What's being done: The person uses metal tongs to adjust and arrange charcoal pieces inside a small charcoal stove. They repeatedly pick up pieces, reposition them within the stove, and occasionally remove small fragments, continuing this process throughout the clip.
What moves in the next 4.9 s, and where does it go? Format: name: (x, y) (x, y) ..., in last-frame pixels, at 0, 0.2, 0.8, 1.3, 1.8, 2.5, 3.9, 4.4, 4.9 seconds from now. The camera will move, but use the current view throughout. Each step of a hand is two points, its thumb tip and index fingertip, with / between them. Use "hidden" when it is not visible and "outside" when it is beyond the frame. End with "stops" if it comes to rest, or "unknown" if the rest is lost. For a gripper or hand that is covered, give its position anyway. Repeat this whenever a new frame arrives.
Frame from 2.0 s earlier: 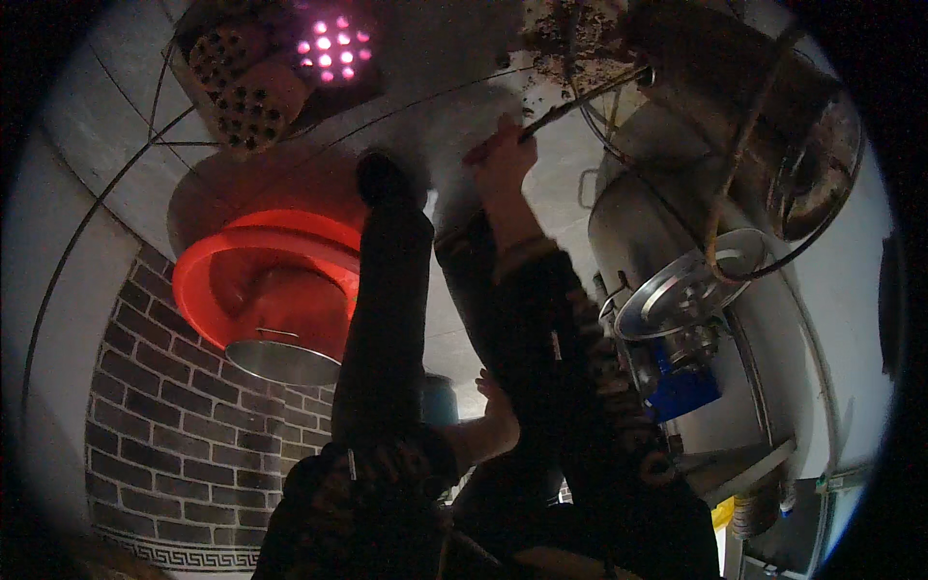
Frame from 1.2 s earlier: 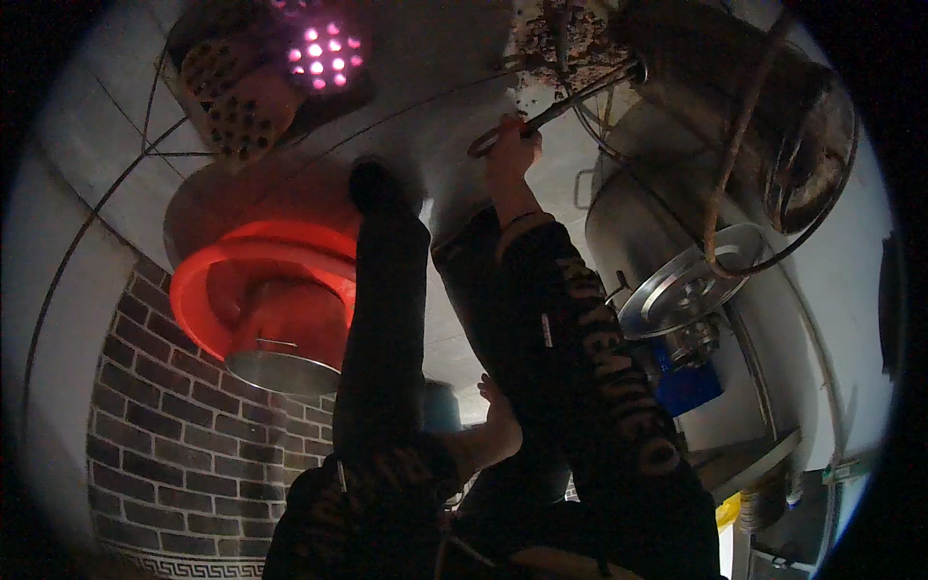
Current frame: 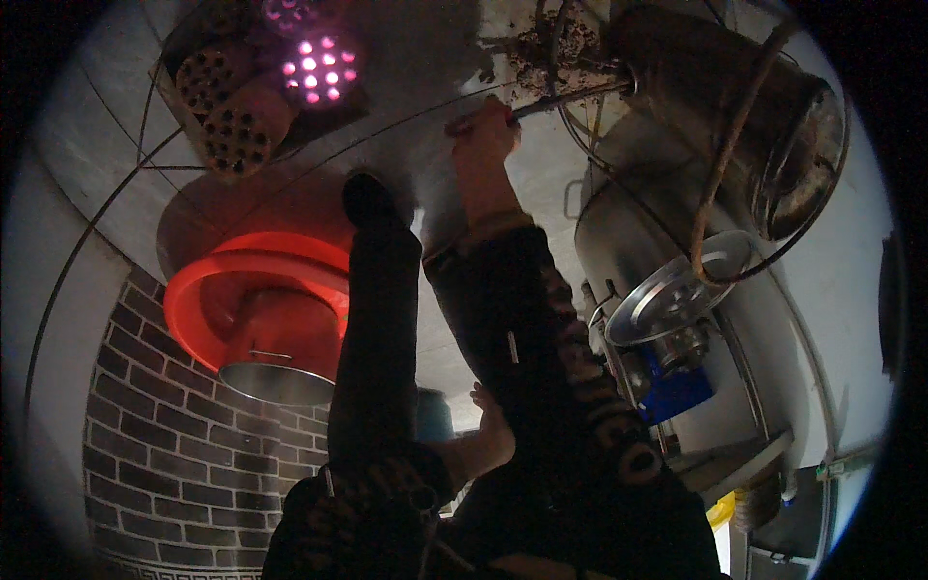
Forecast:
long metal fire tongs: (548, 103) (518, 156) (534, 150) (529, 179) (537, 148) (515, 223) (724, 447) (849, 329) (805, 221)
right hand: (498, 98)/(492, 107) (468, 171)/(459, 179) (495, 168)/(482, 175) (478, 211)/(479, 209) (497, 166)/(482, 168) (454, 288)/(450, 298) (693, 534)/(681, 517) (834, 366)/(824, 373) (811, 210)/(812, 226)

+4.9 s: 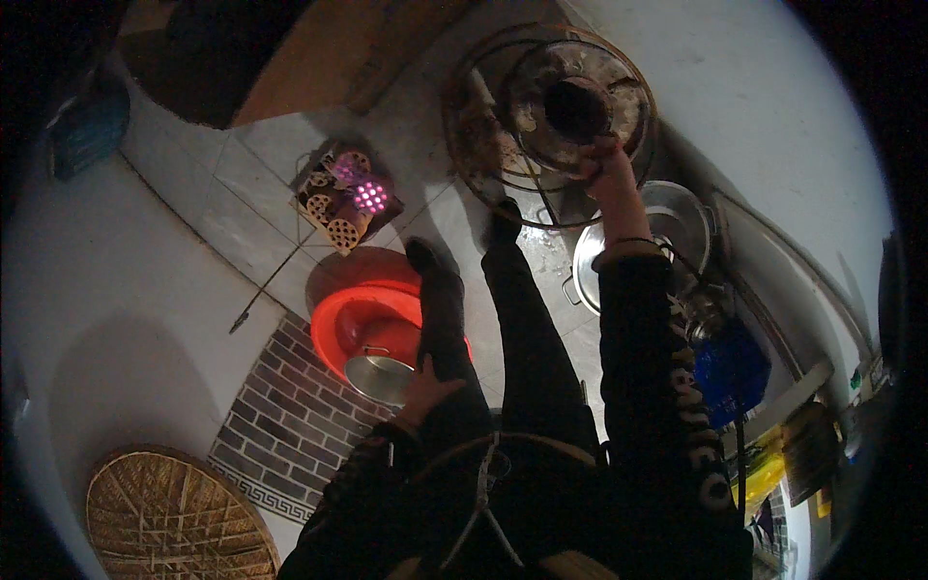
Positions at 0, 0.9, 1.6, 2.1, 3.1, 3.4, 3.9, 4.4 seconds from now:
long metal fire tongs: (592, 145) (583, 131) (609, 146) (614, 144) (372, 266) (343, 233) stops
left hand: (462, 385)/(423, 354) (612, 413)/(623, 376) (471, 391)/(444, 355) (468, 385)/(440, 352) (440, 379)/(412, 345) (435, 374)/(408, 344) stops
right hand: (597, 133)/(601, 142) (593, 122)/(590, 128) (621, 150)/(618, 168) (642, 148)/(628, 155) (426, 315)/(423, 321) (366, 242)/(371, 255) (351, 223)/(346, 244) (362, 227)/(354, 247)

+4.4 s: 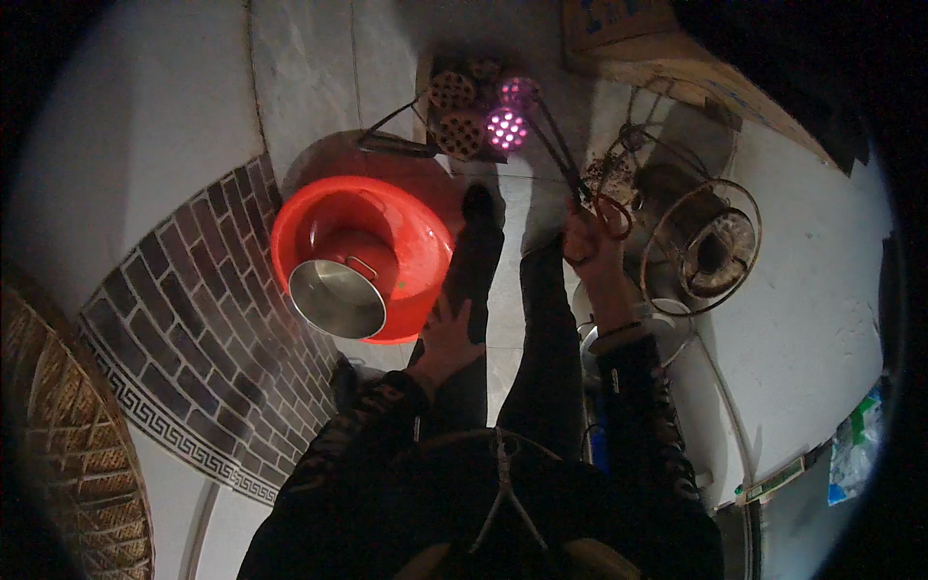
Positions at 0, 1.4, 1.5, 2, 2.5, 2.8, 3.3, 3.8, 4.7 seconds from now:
long metal fire tongs: (570, 171) (563, 158) (568, 176) (596, 230) (625, 275) (659, 293) (674, 309) (624, 296) (710, 407)
dimly glowing honeycomb briquette: (519, 96) (522, 88) (527, 87) (539, 82) (572, 54) (634, 27) (696, 84) (538, 73) (767, 308)
left hand: (484, 347)/(467, 300) (482, 345)/(467, 297) (481, 344)/(466, 296) (482, 334)/(466, 294) (636, 307)/(629, 298) (666, 344)/(650, 329) (659, 389)/(673, 361) (632, 363)/(645, 340) (538, 325)/(549, 309)
right hand: (605, 200)/(570, 200) (581, 190)/(564, 187) (585, 212)/(566, 208) (625, 316)/(609, 307) (631, 387)/(611, 373) (642, 398)/(623, 395) (626, 391)/(634, 376) (625, 377)/(635, 363) (667, 461)/(672, 459)

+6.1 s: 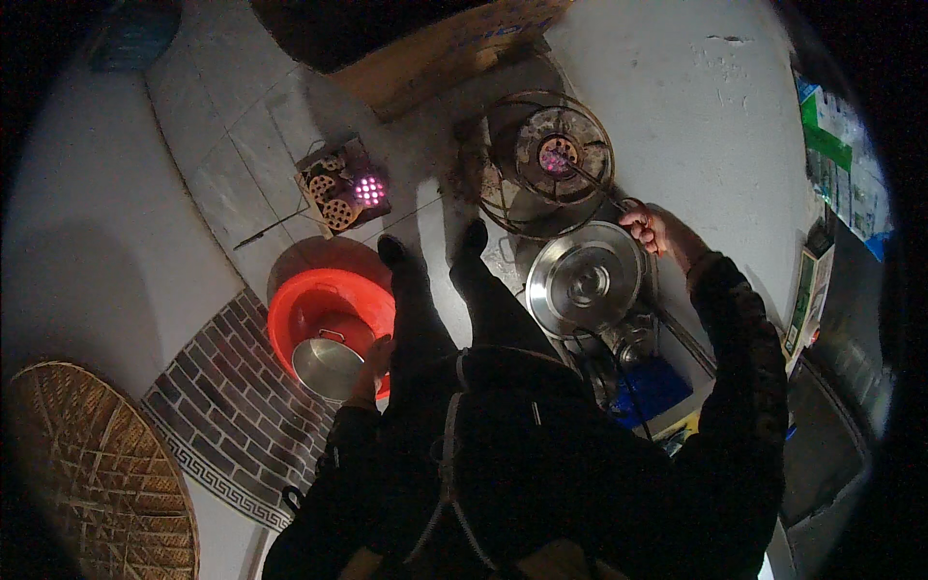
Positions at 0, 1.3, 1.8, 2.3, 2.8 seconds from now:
long metal fire tongs: (608, 194) (585, 171) (647, 244) (402, 232) (371, 219)
left hand: (393, 339)/(398, 341) (396, 350)/(397, 343) (421, 333)/(407, 323) (403, 350)/(382, 331) (388, 358)/(369, 336)
right hand: (624, 216)/(628, 221) (588, 177)/(603, 188) (660, 274)/(657, 266) (436, 235)/(424, 253) (385, 217)/(380, 234)

